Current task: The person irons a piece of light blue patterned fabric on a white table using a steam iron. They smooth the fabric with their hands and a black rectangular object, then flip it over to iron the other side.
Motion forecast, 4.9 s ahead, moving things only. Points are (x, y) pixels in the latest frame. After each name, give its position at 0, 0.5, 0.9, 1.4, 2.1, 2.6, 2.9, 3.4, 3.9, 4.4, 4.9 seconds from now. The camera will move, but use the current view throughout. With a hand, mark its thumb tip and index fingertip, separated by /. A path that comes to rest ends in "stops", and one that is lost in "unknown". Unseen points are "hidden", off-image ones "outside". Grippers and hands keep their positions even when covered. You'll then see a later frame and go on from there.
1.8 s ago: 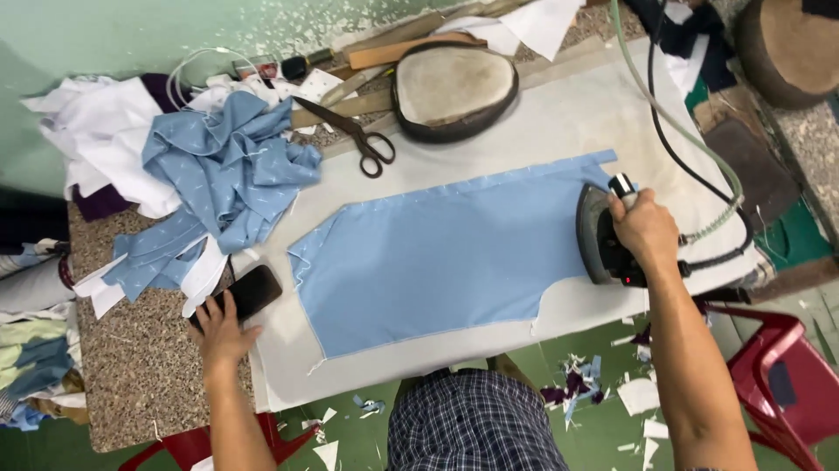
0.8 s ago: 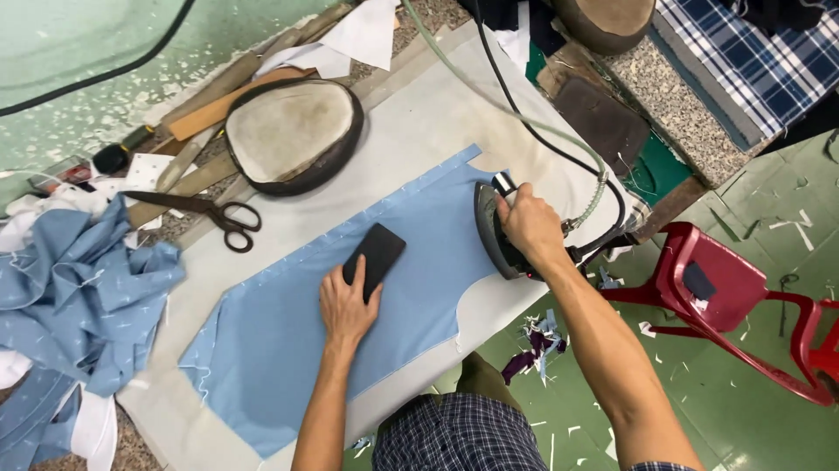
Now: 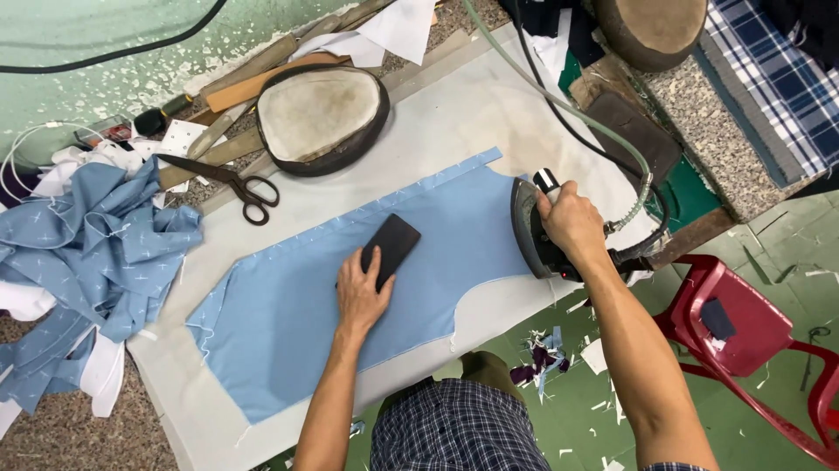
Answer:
steam iron: (545, 230) (574, 231) (561, 220) (330, 326) (332, 378) (332, 383) (334, 378) (298, 389) (263, 409) (244, 426) (266, 404)
black rectangular block: (387, 251) (474, 215) (463, 205) (463, 205) (463, 205) (463, 205) (463, 205) (463, 205) (463, 205) (461, 206) (441, 259)
left hand: (391, 276)/(380, 249) (474, 238)/(476, 207) (339, 334)/(311, 315) (302, 351)/(276, 340) (244, 429)/(218, 418) (249, 429)/(220, 422) (258, 433)/(231, 426) (273, 432)/(243, 433) (281, 439)/(253, 443) (468, 250)/(444, 231) (445, 307)/(431, 288)
right hand: (536, 194)/(562, 201) (570, 194)/(597, 201) (548, 204)/(568, 180) (300, 339)/(313, 311) (321, 396)/(328, 365) (319, 400)/(313, 367) (319, 390)/(319, 357) (288, 399)/(293, 364) (252, 427)/(253, 393) (283, 414)/(242, 422) (286, 401)/(245, 389)

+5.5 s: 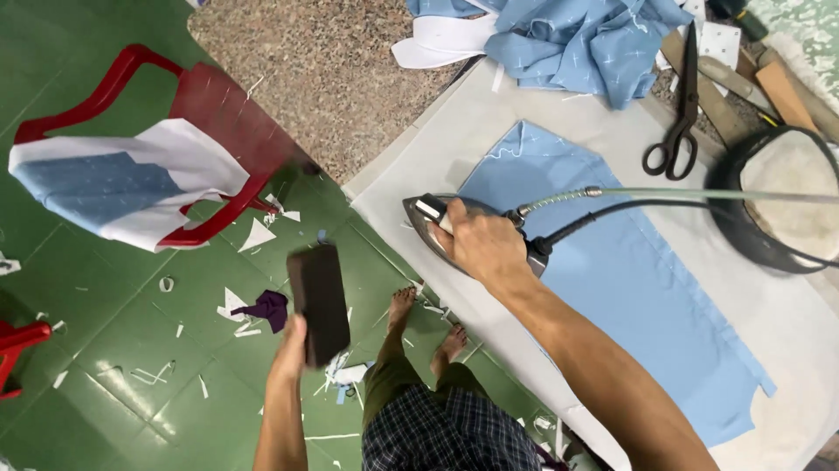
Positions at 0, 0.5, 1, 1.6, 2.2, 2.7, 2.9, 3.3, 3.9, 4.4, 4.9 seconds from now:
steam iron: (461, 235) (541, 318) (560, 344) (581, 386) (605, 414) (599, 408) (604, 399) (654, 347) (742, 459) outside outside
black rectangular block: (320, 305) (464, 233) (471, 239) (471, 239) (471, 239) (471, 239) (471, 239) (484, 231) (615, 307) (703, 403) (585, 311)
left hand: (301, 317)/(292, 314) (472, 256)/(478, 227) (584, 412)/(563, 391) (582, 419)/(576, 426) (579, 443)/(573, 451) (533, 452)/(529, 448) (506, 348)/(499, 334) (483, 255)/(503, 232) (612, 334)/(642, 319) (701, 430)/(738, 429) (593, 346)/(627, 332)
right hand: (435, 232)/(460, 215) (518, 326)/(532, 303) (532, 342)/(551, 324) (561, 384)/(576, 365) (579, 415)/(593, 392) (569, 405)/(587, 391) (570, 406)/(585, 389) (632, 322)/(641, 331) (775, 444)/(764, 463) outside outside

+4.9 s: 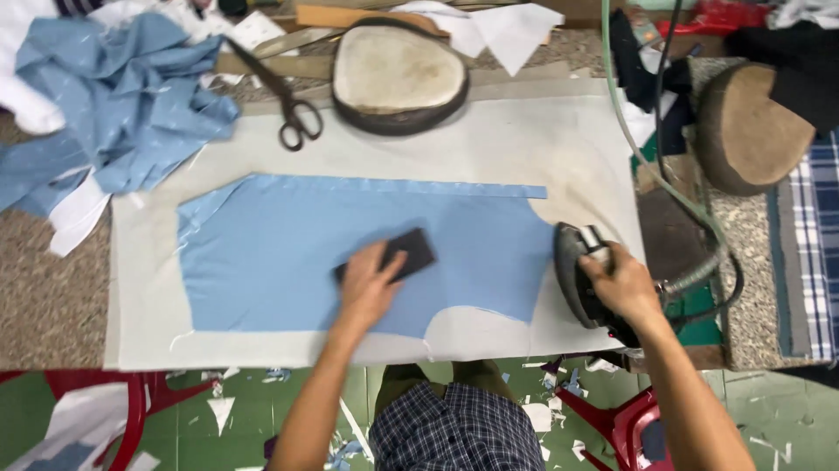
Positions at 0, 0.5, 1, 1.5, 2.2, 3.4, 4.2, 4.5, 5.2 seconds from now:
steam iron: (589, 279) (370, 301) (424, 325) (456, 326) (502, 328) (609, 252) (354, 276) (212, 306) (167, 271)
black rectangular block: (387, 260) (282, 287) (283, 288) (283, 288) (283, 288) (494, 278) (152, 249) (125, 231) (118, 239)
left hand: (399, 283)/(404, 253) (290, 298)/(273, 281) (564, 323)/(528, 304) (573, 317)/(532, 304) (495, 373)/(476, 364) (513, 278)/(502, 262) (150, 265)/(130, 237) (134, 243)/(133, 221) (140, 256)/(116, 216)
right hand: (582, 260)/(602, 247) (352, 337)/(356, 309) (402, 354)/(404, 320) (434, 347)/(436, 321) (488, 349)/(492, 319) (615, 299)/(650, 255) (349, 263)/(376, 240) (194, 303)/(227, 275) (147, 255)/(190, 251)

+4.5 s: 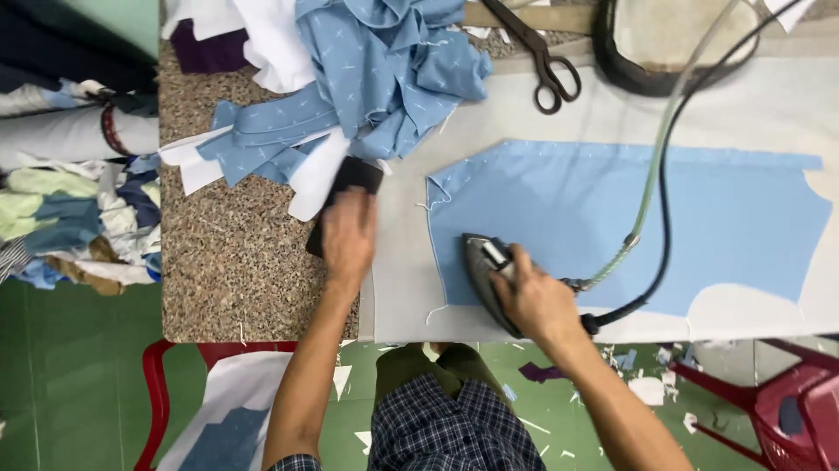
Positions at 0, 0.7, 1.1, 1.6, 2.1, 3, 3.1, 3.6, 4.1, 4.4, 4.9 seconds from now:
steam iron: (503, 285) (451, 248) (449, 235) (464, 331) (496, 329) (456, 303) (457, 306) (464, 324) (466, 347) (472, 373) (572, 403)
black rectangular block: (346, 205) (346, 210) (352, 209) (443, 239) (443, 193) (442, 188) (442, 189) (442, 190) (441, 218) (440, 272) (439, 309)
left hand: (378, 218)/(375, 195) (393, 232)/(376, 190) (370, 232)/(356, 202) (430, 259)/(458, 249) (442, 212)/(456, 201) (448, 213)/(464, 188) (449, 214)/(464, 188) (453, 218)/(463, 184) (438, 243)/(466, 223) (429, 296)/(463, 286) (434, 330)/(464, 316)
right hand: (490, 282)/(509, 253) (434, 231)/(465, 227) (437, 217)/(464, 222) (442, 333)/(467, 328) (475, 325)/(500, 313) (434, 300)/(462, 304) (437, 303)/(463, 307) (444, 325)/(470, 326) (445, 348)/(470, 350) (450, 373)/(474, 374) (554, 400)/(576, 391)

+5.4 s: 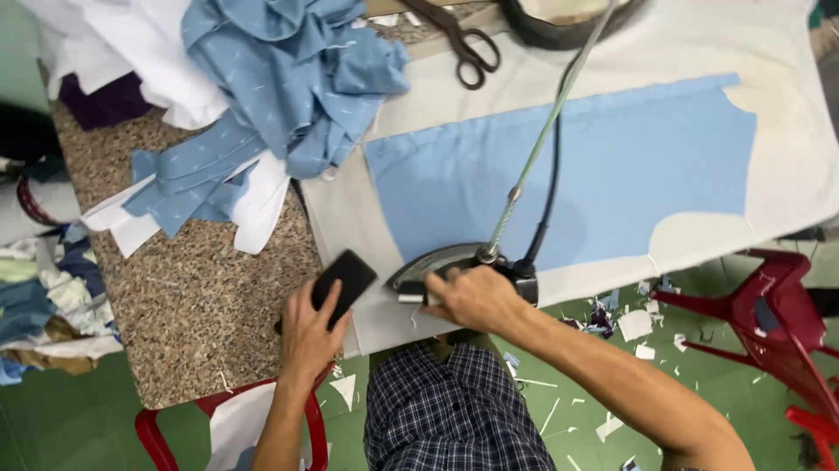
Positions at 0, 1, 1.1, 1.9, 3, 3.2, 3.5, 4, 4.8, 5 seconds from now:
steam iron: (456, 277) (675, 251) (703, 254) (809, 116) (663, 165) (683, 157) (686, 156) (714, 159) (791, 151) (801, 161)
black rectangular block: (328, 294) (566, 248) (593, 232) (744, 147) (539, 189) (539, 189) (539, 189) (539, 189) (545, 188) (576, 172)
left hand: (348, 312)/(339, 283) (559, 269)/(568, 236) (585, 254)/(592, 223) (721, 176)/(719, 141) (762, 204)/(747, 188) (787, 178)/(750, 167) (778, 174)/(742, 164) (783, 179)/(753, 166) (537, 204)/(509, 189) (550, 203)/(547, 171)
right hand: (426, 312)/(433, 281) (671, 285)/(670, 261) (698, 285)/(700, 264) outside (659, 175)/(648, 159) (684, 166)/(678, 150) (691, 162)/(680, 147) (714, 164)/(713, 149) (788, 154)/(790, 148) (809, 142)/(813, 140)

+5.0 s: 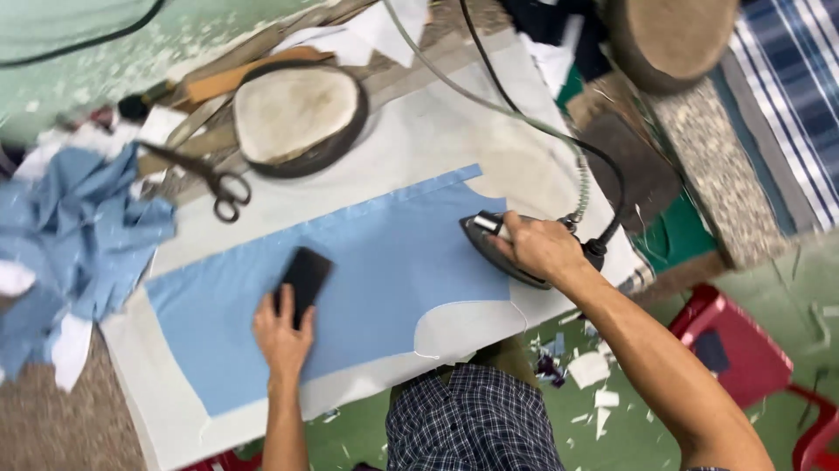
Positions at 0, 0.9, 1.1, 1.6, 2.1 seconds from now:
steam iron: (514, 250) (563, 225) (541, 193) (506, 137) (506, 137)
black rectangular block: (299, 289) (457, 234) (395, 264) (303, 302) (180, 326)
left hand: (310, 310)/(288, 286) (456, 260)/(454, 227) (401, 290)/(395, 258) (334, 316)/(304, 300) (229, 329)/(192, 319)
right hand: (493, 239)/(513, 231) (552, 194)/(578, 193) (525, 162)/(552, 157) (371, 159)/(364, 143) (265, 190)/(243, 168)

